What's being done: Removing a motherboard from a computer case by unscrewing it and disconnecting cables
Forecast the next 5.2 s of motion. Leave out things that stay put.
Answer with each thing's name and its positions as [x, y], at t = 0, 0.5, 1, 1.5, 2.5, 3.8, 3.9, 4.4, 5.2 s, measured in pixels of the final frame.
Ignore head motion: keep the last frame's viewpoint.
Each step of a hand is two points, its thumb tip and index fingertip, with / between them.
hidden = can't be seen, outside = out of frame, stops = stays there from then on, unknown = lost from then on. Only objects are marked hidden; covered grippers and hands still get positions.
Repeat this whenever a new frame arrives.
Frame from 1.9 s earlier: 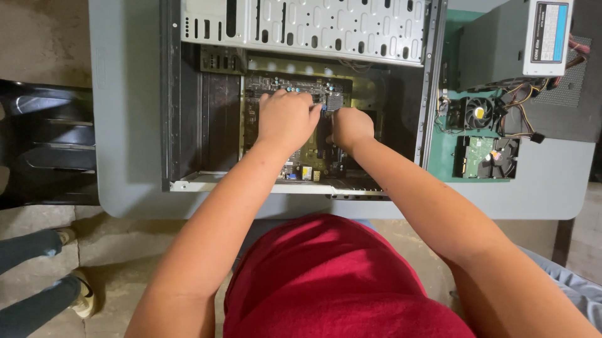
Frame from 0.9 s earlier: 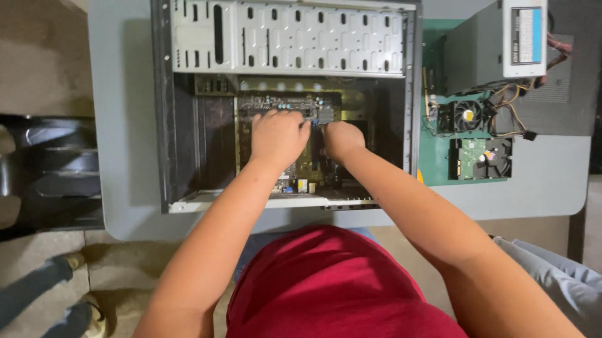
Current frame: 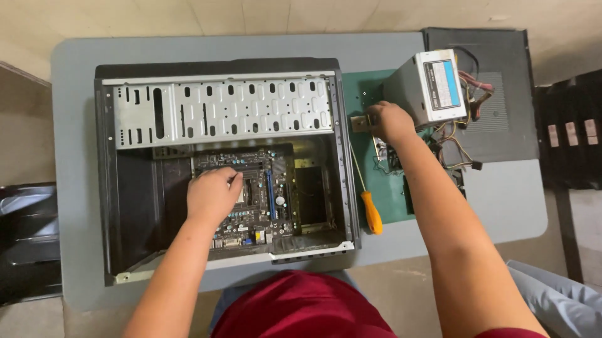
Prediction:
square silver CPU chip: [360, 123] [358, 124] [366, 116] [358, 152] [268, 196] [235, 194] stops
left hand: [241, 177]/[236, 179] [241, 177]/[236, 182] [243, 179]/[238, 184] [288, 171]/[293, 172] [269, 208]/[267, 194] [232, 207]/[231, 190] stops
right hand: [368, 131]/[366, 114] [362, 134]/[359, 115] [371, 126]/[373, 111] [366, 155]/[368, 138] [287, 202]/[275, 188] [282, 171]/[280, 163] stops

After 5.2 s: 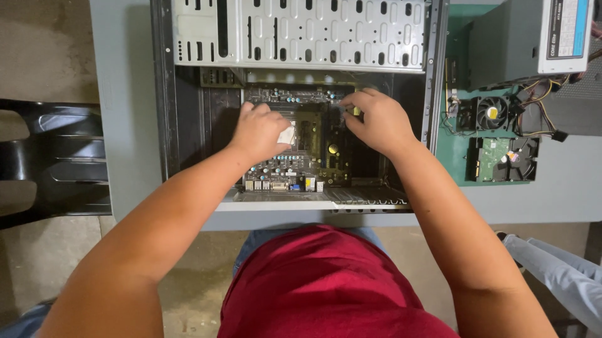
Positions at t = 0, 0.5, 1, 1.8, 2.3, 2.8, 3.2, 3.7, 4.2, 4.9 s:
left hand: [286, 146]/[285, 128] [284, 146]/[285, 128] [267, 137]/[273, 128] [279, 145]/[280, 132] [279, 144]/[280, 128] [278, 146]/[281, 132] [280, 145]/[281, 133] [281, 141]/[279, 131] [278, 117]/[278, 112] [281, 131]/[277, 115]
right hand: [348, 115]/[345, 104] [349, 116]/[346, 105] [338, 128]/[334, 118] [331, 134]/[327, 128] [316, 153]/[299, 142] [316, 160]/[295, 145] [316, 160]/[296, 145] [315, 160]/[298, 146] [313, 162]/[294, 150] [312, 162]/[295, 151]

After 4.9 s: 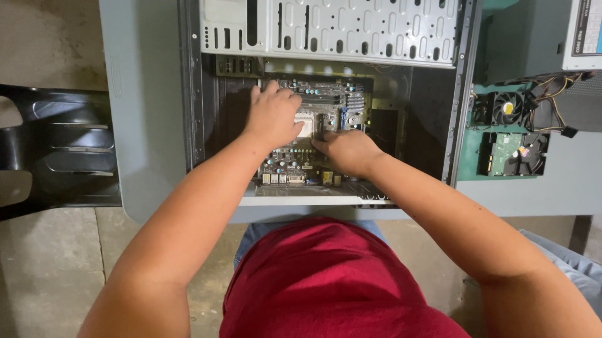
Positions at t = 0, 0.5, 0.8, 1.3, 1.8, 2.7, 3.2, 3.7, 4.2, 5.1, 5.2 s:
left hand: [301, 123]/[297, 106] [299, 134]/[299, 114] [298, 137]/[298, 126] [297, 139]/[297, 125] [297, 140]/[299, 123] [299, 142]/[304, 116] [284, 94]/[282, 80] [219, 103]/[168, 70] [215, 103]/[173, 77] [205, 102]/[168, 83] [203, 99]/[169, 82]
right hand: [333, 155]/[314, 143] [333, 154]/[315, 142] [339, 152]/[326, 141] [389, 145]/[384, 129] [401, 142]/[395, 135] [401, 143]/[396, 138] [499, 130]/[502, 117] [496, 113]/[540, 98] [483, 110]/[522, 112] [479, 118]/[512, 119] [478, 119]/[512, 119]

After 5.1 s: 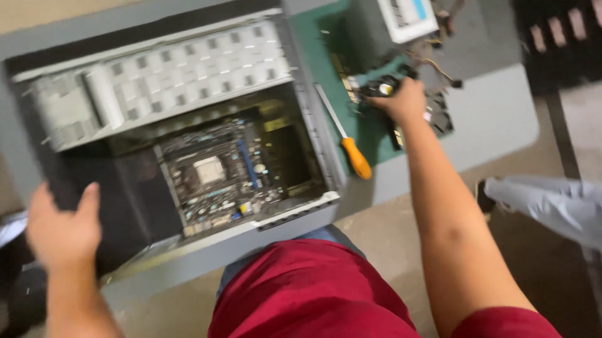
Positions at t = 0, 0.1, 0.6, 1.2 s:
left hand: [92, 187]/[50, 185] [90, 185]/[51, 183] [77, 189]/[70, 226] [82, 191]/[52, 219]

